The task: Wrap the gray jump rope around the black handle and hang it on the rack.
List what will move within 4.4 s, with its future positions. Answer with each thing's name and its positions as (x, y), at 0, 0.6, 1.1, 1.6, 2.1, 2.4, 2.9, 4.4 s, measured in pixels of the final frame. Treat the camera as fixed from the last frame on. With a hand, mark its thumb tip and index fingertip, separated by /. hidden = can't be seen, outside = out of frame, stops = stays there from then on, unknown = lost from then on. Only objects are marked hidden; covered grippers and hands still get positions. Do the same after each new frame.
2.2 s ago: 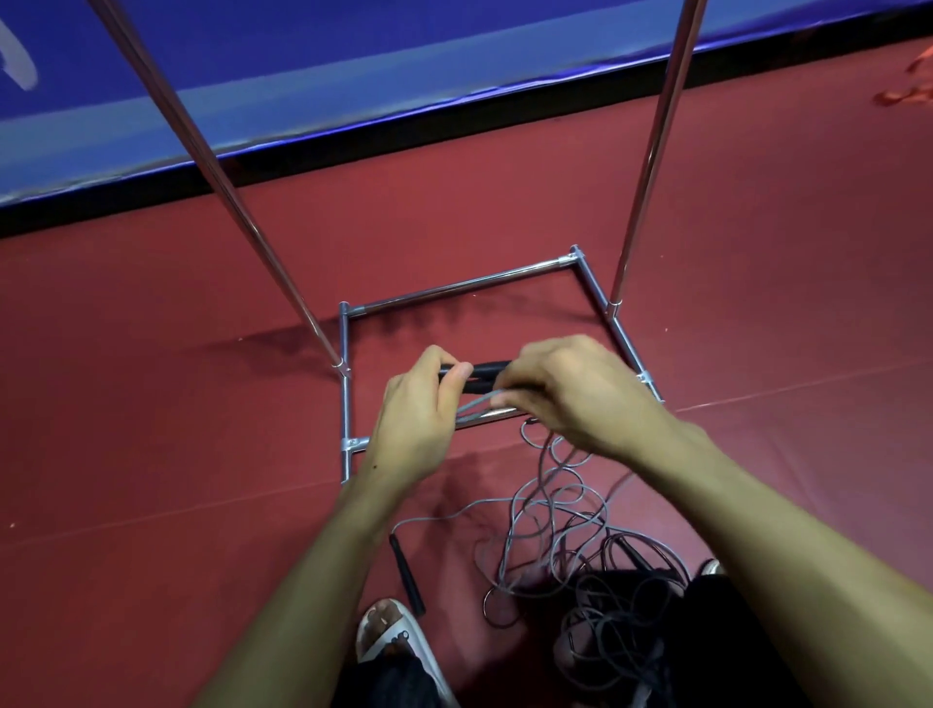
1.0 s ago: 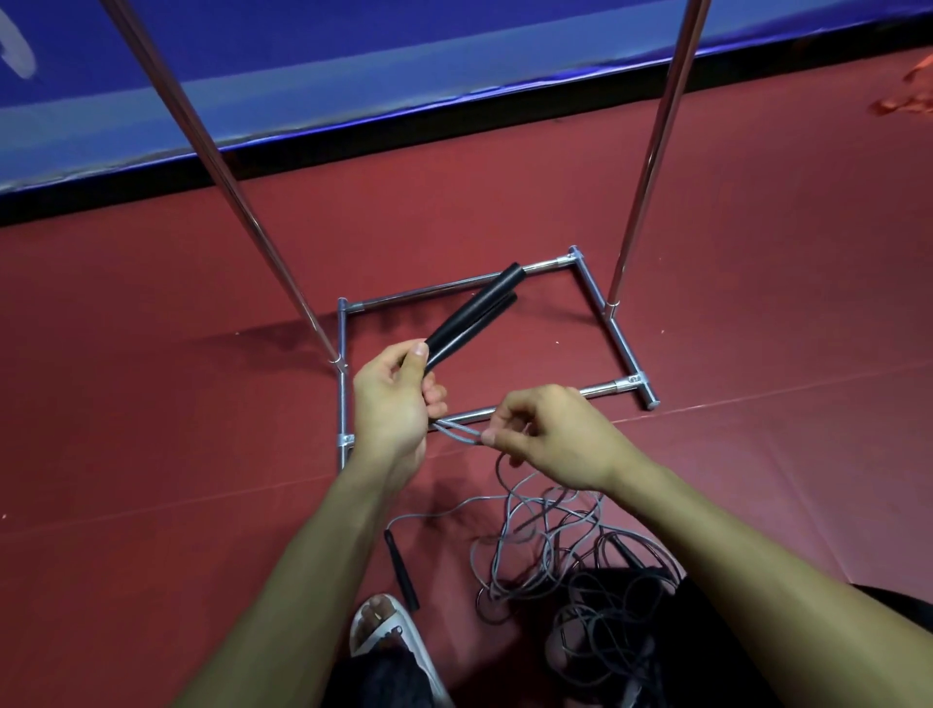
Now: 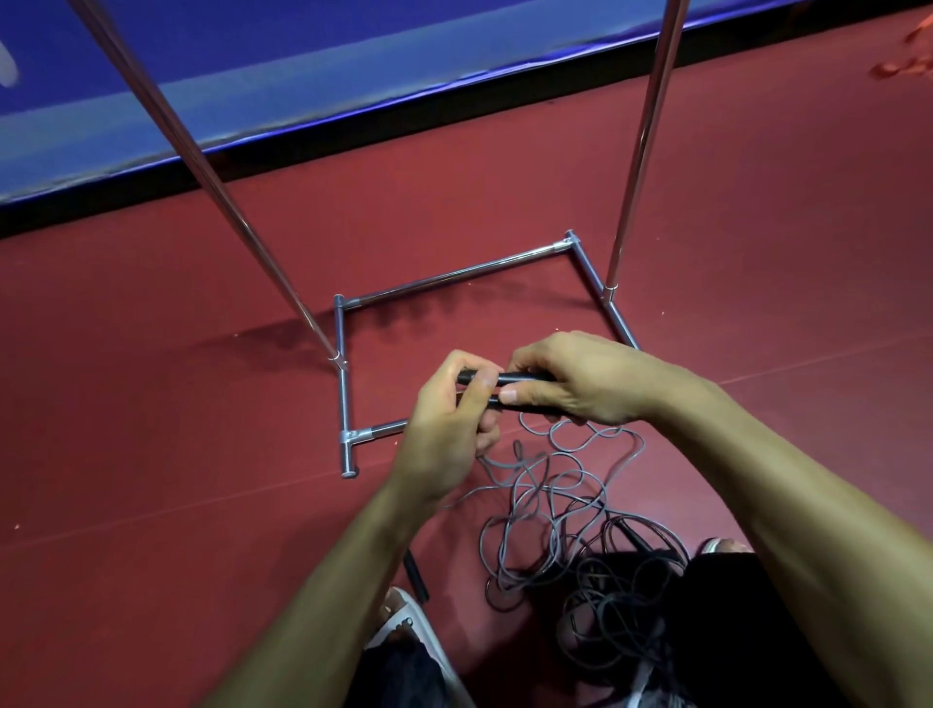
gray jump rope with black handles: (507, 388) (478, 323) (465, 353) (530, 428) (506, 348) (446, 322) (433, 350) (445, 335)
left hand: (486, 365)/(494, 382) (409, 319)/(413, 346) (425, 333)/(428, 354) (483, 374)/(479, 396) (435, 321)/(450, 347) (369, 307)/(388, 334) (390, 330)/(391, 346) (374, 332)/(392, 349)
right hand: (495, 390)/(531, 398) (538, 325)/(508, 357) (457, 405)/(476, 395) (504, 378)/(517, 385) (473, 366)/(472, 363) (438, 389)/(435, 385) (438, 374)/(476, 409) (457, 354)/(449, 389)

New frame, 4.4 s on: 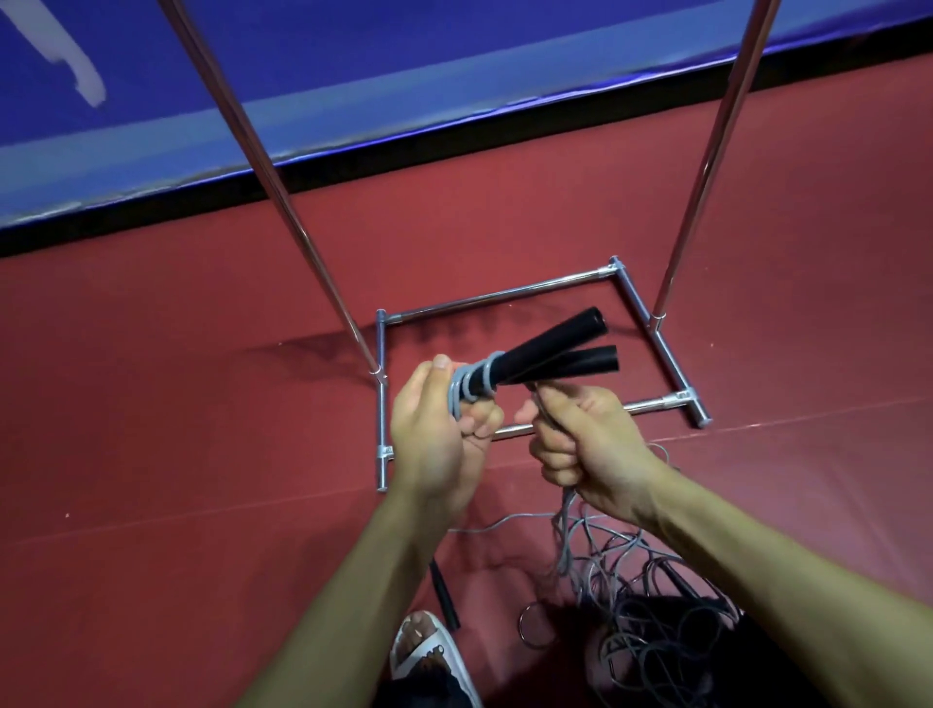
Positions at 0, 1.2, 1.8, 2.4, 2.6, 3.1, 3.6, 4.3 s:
gray jump rope with black handles: (518, 365) (515, 405) (547, 467) (544, 414) (542, 409) (500, 353) (480, 388) (524, 452)
left hand: (445, 357)/(465, 377) (468, 377)/(466, 388) (508, 403)/(493, 425) (474, 358)/(469, 387) (464, 353)/(465, 385) (423, 351)/(434, 373) (421, 355)/(425, 374) (470, 381)/(472, 409)
right hand: (529, 384)/(519, 420) (535, 407)/(548, 423) (567, 456)/(574, 448) (593, 392)/(571, 406) (568, 399)/(553, 388) (519, 385)/(505, 402) (532, 404)/(534, 411) (590, 481)/(584, 445)

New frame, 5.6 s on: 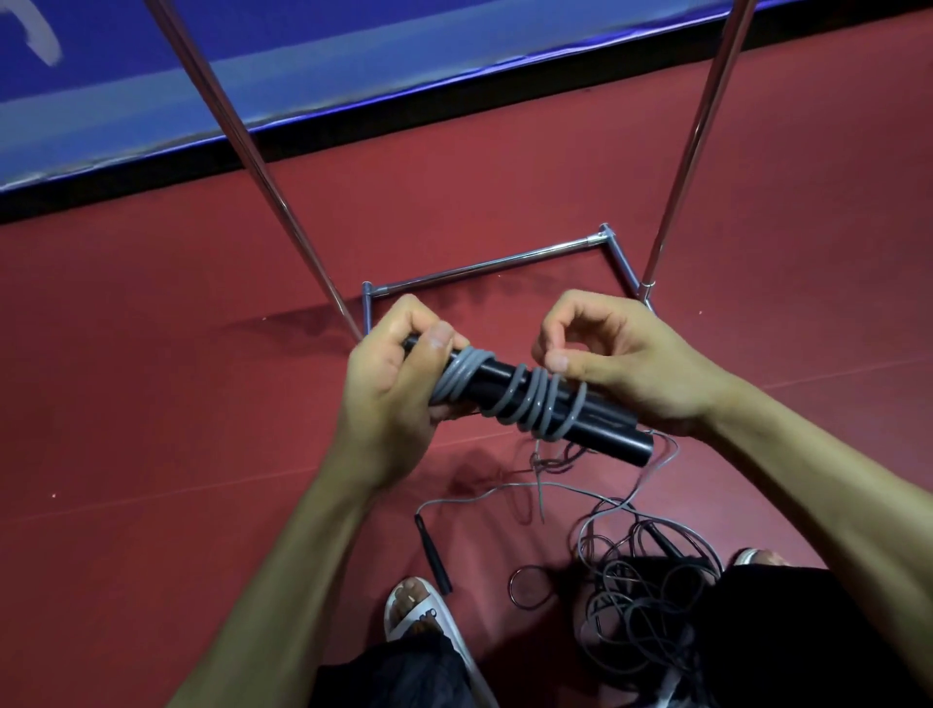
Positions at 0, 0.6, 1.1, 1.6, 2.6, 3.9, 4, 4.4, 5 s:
gray jump rope with black handles: (525, 399) (522, 399) (508, 377) (516, 391) (495, 366) (525, 362) (521, 349) (436, 308) (478, 359)
left hand: (447, 325)/(449, 354) (459, 323)/(453, 351) (432, 311)/(446, 340) (434, 317)/(449, 345) (435, 306)/(454, 336) (422, 298)/(438, 329) (418, 291)/(433, 325) (342, 284)/(368, 310) (425, 319)/(425, 336)
right hand: (531, 372)/(554, 356) (551, 372)/(556, 350) (541, 369)/(553, 362) (550, 372)/(555, 384) (497, 400)/(513, 369) (528, 360)/(505, 361) (520, 365)/(517, 363) (477, 361)/(455, 378) (497, 380)/(500, 407)

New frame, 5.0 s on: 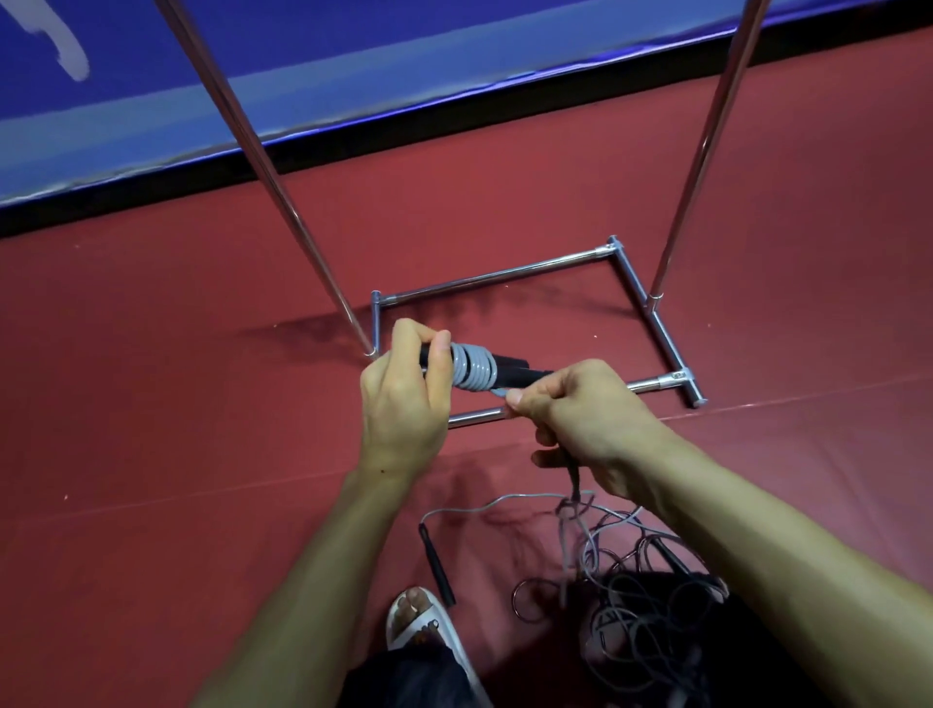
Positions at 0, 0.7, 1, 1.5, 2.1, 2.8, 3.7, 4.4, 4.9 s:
gray jump rope with black handles: (481, 369) (501, 420) (509, 430) (504, 390) (465, 359) (467, 373) (490, 410) (485, 413) (509, 428)
left hand: (428, 330)/(429, 346) (459, 359)/(455, 387) (459, 353)/(457, 382) (425, 322)/(422, 355) (377, 311)/(392, 333) (402, 331)/(404, 352) (443, 356)/(432, 383) (434, 349)/(425, 382) (446, 348)/(449, 382)
right hand: (499, 390)/(502, 418) (534, 427)/(536, 415) (538, 421)/(535, 413) (521, 372)/(529, 375) (487, 395)/(474, 391) (497, 397)/(528, 444) (535, 422)/(540, 413) (527, 409)/(530, 416) (526, 409)/(539, 413)

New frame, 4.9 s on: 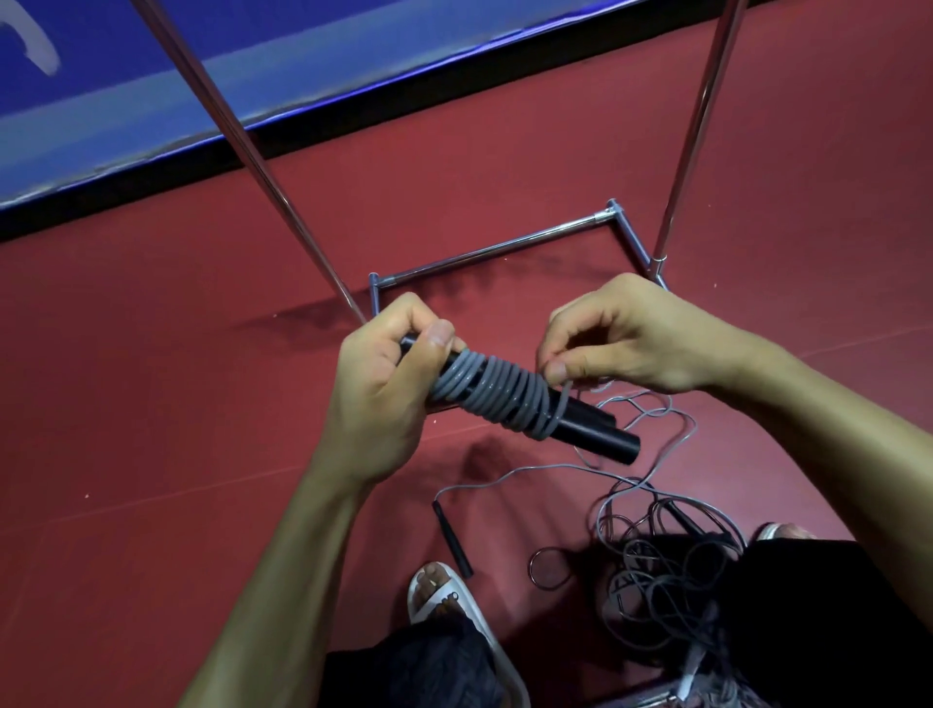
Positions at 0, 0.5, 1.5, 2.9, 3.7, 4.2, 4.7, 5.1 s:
gray jump rope with black handles: (516, 399) (501, 364) (448, 327) (508, 399) (490, 371) (481, 351) (471, 348) (496, 342)
left hand: (446, 320)/(451, 355) (403, 298)/(412, 329) (371, 295)/(377, 318) (442, 327)/(447, 356) (407, 303)/(412, 335) (387, 292)/(399, 325) (379, 277)/(400, 309) (424, 296)/(428, 321)
right hand: (533, 379)/(546, 382) (572, 319)/(547, 334) (510, 354)/(514, 372) (551, 403)/(563, 374) (537, 356)/(544, 346) (566, 324)/(527, 333) (486, 371)/(469, 341) (514, 370)/(496, 326)

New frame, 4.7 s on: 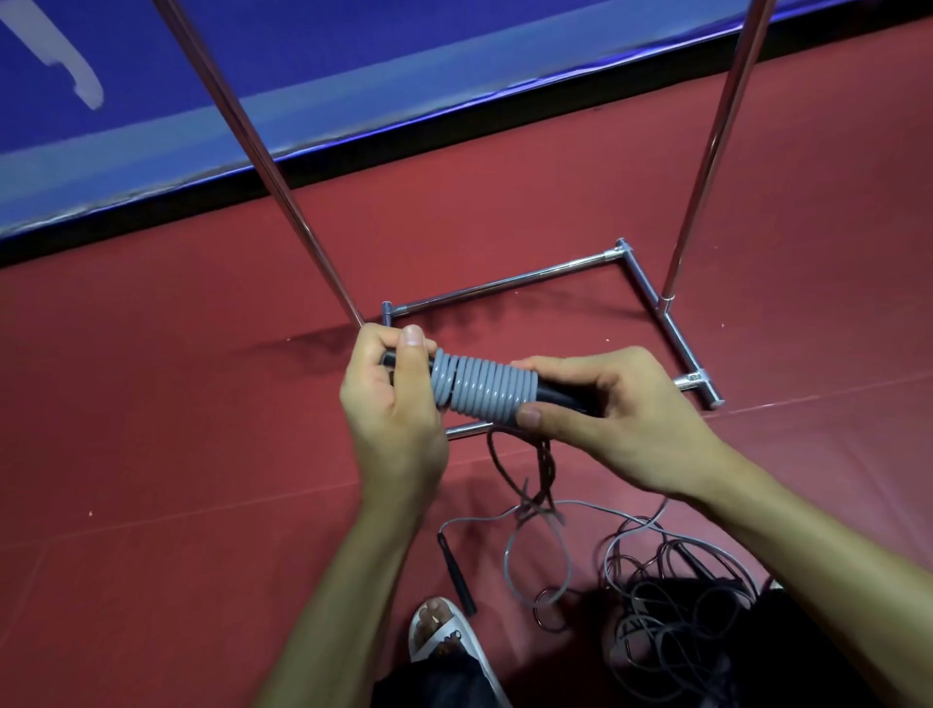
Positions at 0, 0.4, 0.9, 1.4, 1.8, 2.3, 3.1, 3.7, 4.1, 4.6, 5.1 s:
gray jump rope with black handles: (493, 390) (515, 384) (512, 391) (497, 390) (509, 372) (451, 361) (478, 374) (483, 384) (491, 383) (511, 419) (508, 421)
left hand: (409, 321)/(427, 350) (448, 338)/(451, 361) (452, 339)/(453, 366) (425, 339)/(426, 363) (422, 333)/(428, 361) (368, 332)/(383, 357) (415, 335)/(421, 360) (422, 340)/(423, 362) (440, 344)/(439, 371) (470, 359)/(450, 391) (456, 349)/(445, 384)
right hand: (506, 413)/(490, 383) (532, 411)/(516, 368) (532, 413)/(512, 382) (546, 440)/(505, 367) (549, 397)/(528, 346) (512, 413)/(519, 437) (542, 404)/(552, 427) (540, 459)/(551, 433) (560, 402)/(553, 385) (561, 440)/(554, 423) (558, 407)/(552, 407)

